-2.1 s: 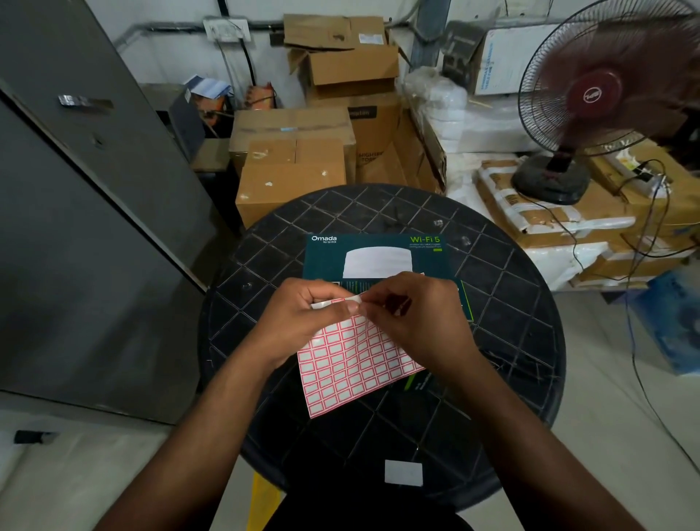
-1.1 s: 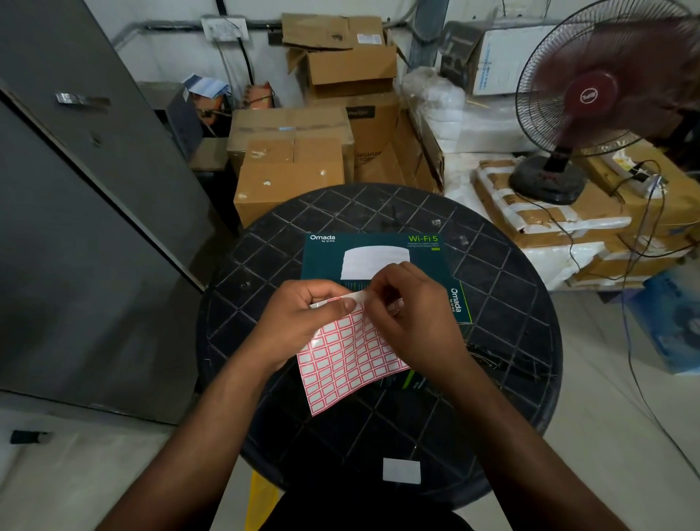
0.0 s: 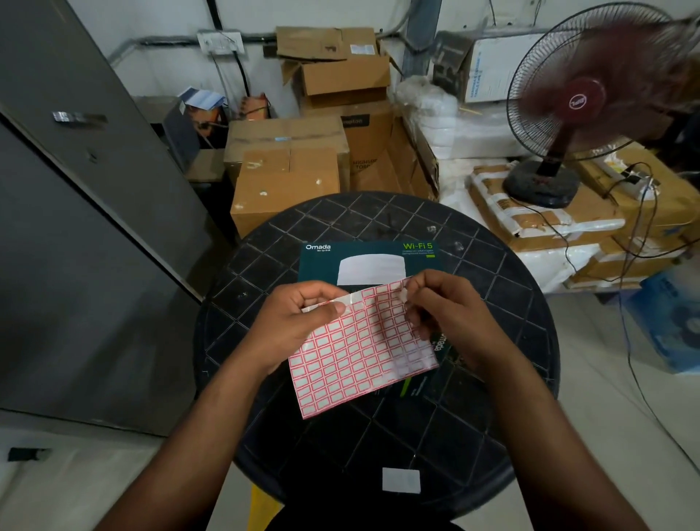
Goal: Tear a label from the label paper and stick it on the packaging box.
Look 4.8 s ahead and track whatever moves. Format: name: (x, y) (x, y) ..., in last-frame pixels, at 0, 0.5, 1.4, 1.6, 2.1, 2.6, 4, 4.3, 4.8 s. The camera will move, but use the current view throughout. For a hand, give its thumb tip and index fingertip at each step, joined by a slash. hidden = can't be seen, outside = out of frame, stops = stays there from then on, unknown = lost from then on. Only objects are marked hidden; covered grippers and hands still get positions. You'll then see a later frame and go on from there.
red and white label sheet: (361, 348) (460, 404) (481, 394) (480, 393) (474, 382) (469, 377) (455, 383) stops
teal Omada PoE switch box: (407, 386) (386, 328) (408, 325) (405, 327) (395, 325) (392, 326) (367, 338) (374, 342) (375, 341)
left hand: (340, 306)/(347, 302) (357, 281)/(363, 286) (365, 297)/(363, 289) (363, 302)/(362, 294) (387, 316)/(381, 282) (385, 317)/(380, 281) (362, 333)/(362, 302) (366, 328)/(366, 305) (370, 324)/(365, 303)
right hand: (412, 291)/(405, 305) (497, 357)/(491, 361) (448, 376)/(447, 374) (448, 385)/(445, 377) (453, 393)/(450, 371) (443, 387)/(438, 362) (398, 306)/(396, 306) (395, 308)/(391, 305) (392, 303)/(388, 302)

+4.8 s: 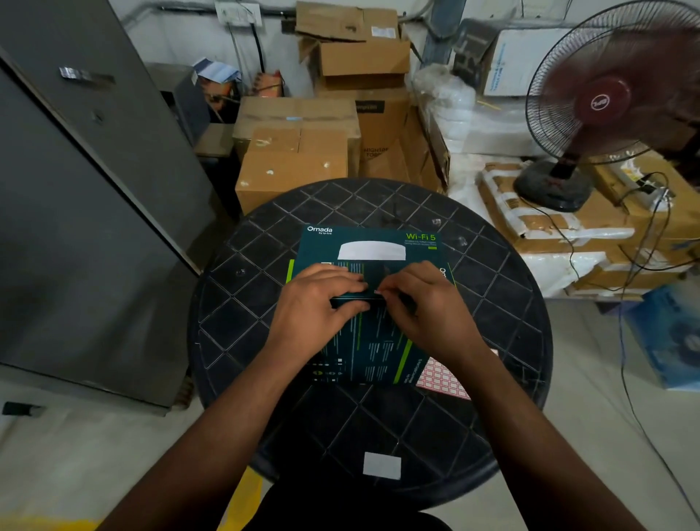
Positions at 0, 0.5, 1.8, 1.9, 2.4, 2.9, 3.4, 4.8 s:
right hand: (389, 288)/(385, 287) (384, 287)/(381, 288) (394, 295)/(378, 294) (387, 290)/(377, 291) (385, 306)/(376, 290) (382, 308)/(380, 291) (376, 287)/(375, 288) (390, 307)/(390, 290)

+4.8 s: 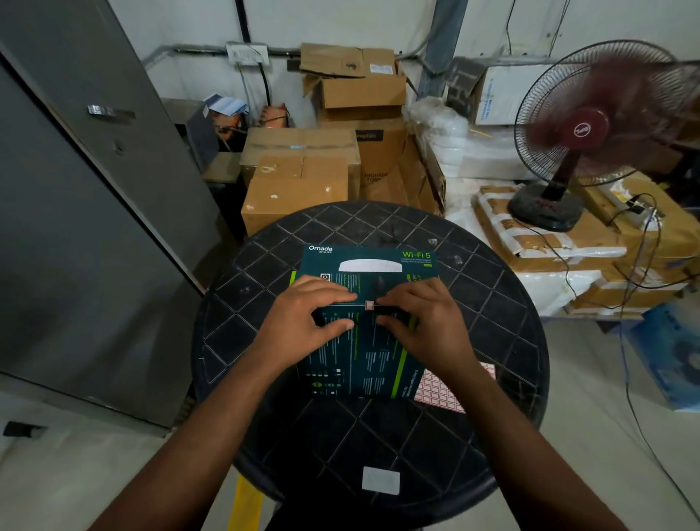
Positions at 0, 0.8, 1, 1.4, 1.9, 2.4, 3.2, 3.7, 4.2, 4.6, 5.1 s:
small red-bordered label: (370, 305) (370, 305) (370, 305) (370, 305) (370, 305) (370, 305) (370, 305) (370, 305) (370, 305) (370, 304) (413, 238)
teal Omada PoE switch box: (363, 334) (363, 331) (362, 330) (363, 333) (362, 332) (362, 334) (360, 332) (361, 336) (363, 336) (364, 334) (377, 319)
left hand: (351, 323)/(352, 293) (310, 312)/(304, 289) (305, 310)/(298, 284) (296, 313)/(297, 294) (295, 308)/(296, 306) (296, 312)/(296, 300) (320, 305)/(322, 291) (328, 306)/(329, 295) (308, 306)/(314, 295) (293, 303)/(291, 279) (304, 343)/(307, 311)
right hand: (384, 317)/(384, 300) (406, 309)/(411, 294) (407, 310)/(411, 290) (426, 316)/(433, 291) (439, 309)/(439, 297) (438, 309)/(438, 302) (393, 303)/(393, 295) (389, 310)/(389, 302) (432, 317)/(433, 307) (415, 342)/(433, 292) (442, 297)/(447, 294)

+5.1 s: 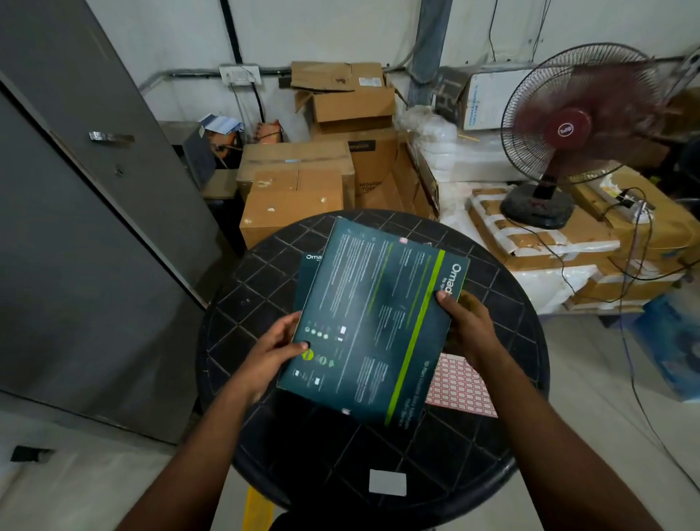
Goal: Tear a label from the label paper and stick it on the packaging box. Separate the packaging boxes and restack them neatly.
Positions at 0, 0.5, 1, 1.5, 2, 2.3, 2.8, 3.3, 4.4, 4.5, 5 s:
small red-bordered label: (404, 241) (386, 257) (358, 283) (392, 351) hidden hidden hidden hidden hidden hidden hidden
teal Omada PoE switch box: (374, 321) (365, 343) (364, 315) (391, 324) (380, 343) (379, 341) (356, 295) (351, 311) (454, 277) (471, 273) (491, 270)
left hand: (304, 347)/(306, 317) (301, 354)/(308, 330) (284, 295)/(308, 305) (305, 304)/(328, 315) (288, 291)/(308, 286) (307, 307)/(307, 292) (307, 316)/(309, 306) (226, 304)/(254, 308) (388, 256)/(399, 237) (407, 243)/(420, 227) (467, 267)/(448, 252)
right hand: (436, 296)/(441, 294) (430, 303)/(439, 308) (429, 321)/(427, 274) (464, 267)/(432, 267) (429, 310)/(424, 305) (442, 295)/(437, 294) (445, 339)/(453, 303) (423, 321)/(438, 294) (519, 323)/(520, 323) (524, 312)/(521, 324) (484, 301)/(481, 307)

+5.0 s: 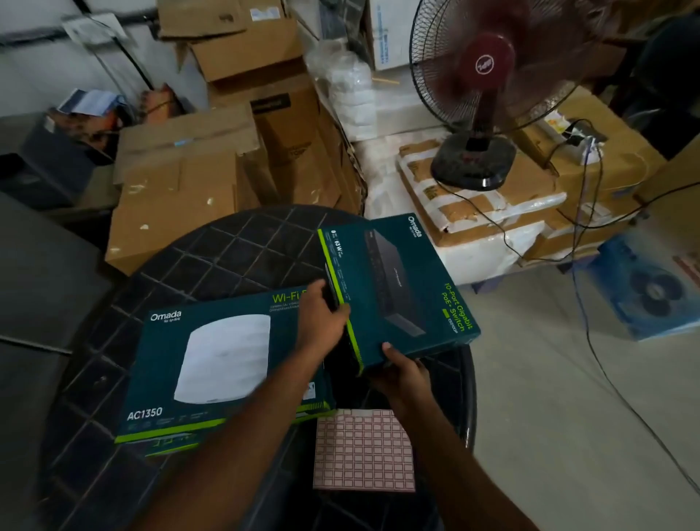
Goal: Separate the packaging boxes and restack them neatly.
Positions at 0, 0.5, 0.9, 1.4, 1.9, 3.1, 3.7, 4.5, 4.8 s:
teal Omada PoE switch box: (396, 290) (382, 292) (379, 300) stops
teal Omada Wi-Fi access point box: (223, 361) (223, 361) (230, 359) (197, 389) (135, 507) outside outside (125, 522) (124, 521)
left hand: (352, 309)/(331, 285) (352, 341)/(349, 318) (210, 397)/(211, 377) (100, 447)/(101, 420) (62, 516)/(27, 440) outside/(54, 520) outside outside outside
right hand: (379, 350)/(384, 347) (362, 363)/(366, 364) (316, 387)/(318, 386) (260, 430)/(285, 427) (198, 494)/(210, 476) outside outside outside/(61, 467) outside

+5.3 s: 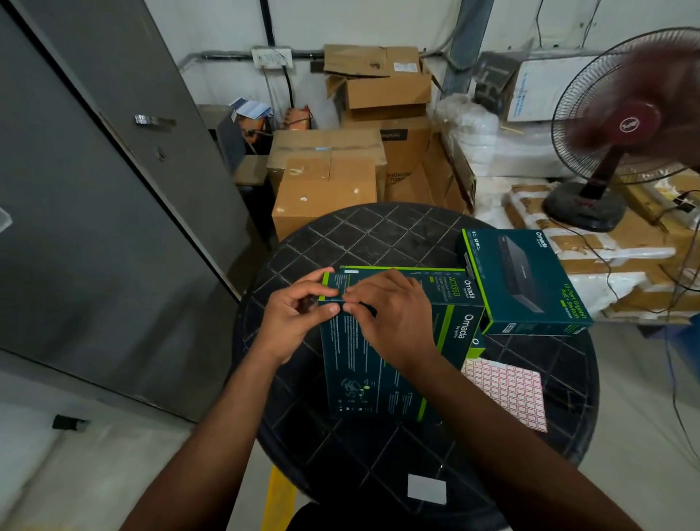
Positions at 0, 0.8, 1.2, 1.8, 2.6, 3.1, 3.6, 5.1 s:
red and white label sheet: (503, 394) (503, 394) (503, 394) (503, 389) (497, 381) (545, 272) (455, 300) (394, 345)
teal Omada Wi-Fi access point box: (394, 343) (410, 340) (421, 337) (458, 326) (464, 327) (434, 334) (450, 384) (450, 384)
left hand: (340, 307)/(339, 290) (341, 304)/(344, 294) (371, 299)/(369, 285) (386, 300)/(381, 284) (383, 303)/(382, 285) (387, 303)/(399, 289) (357, 238)/(400, 258) (389, 297)/(397, 299)
right hand: (347, 302)/(346, 298) (458, 309)/(464, 291) (469, 306)/(473, 294) (504, 380)/(520, 379) (513, 378)/(515, 379) (564, 275)/(571, 280) (500, 284)/(498, 276) (406, 295)/(405, 291)

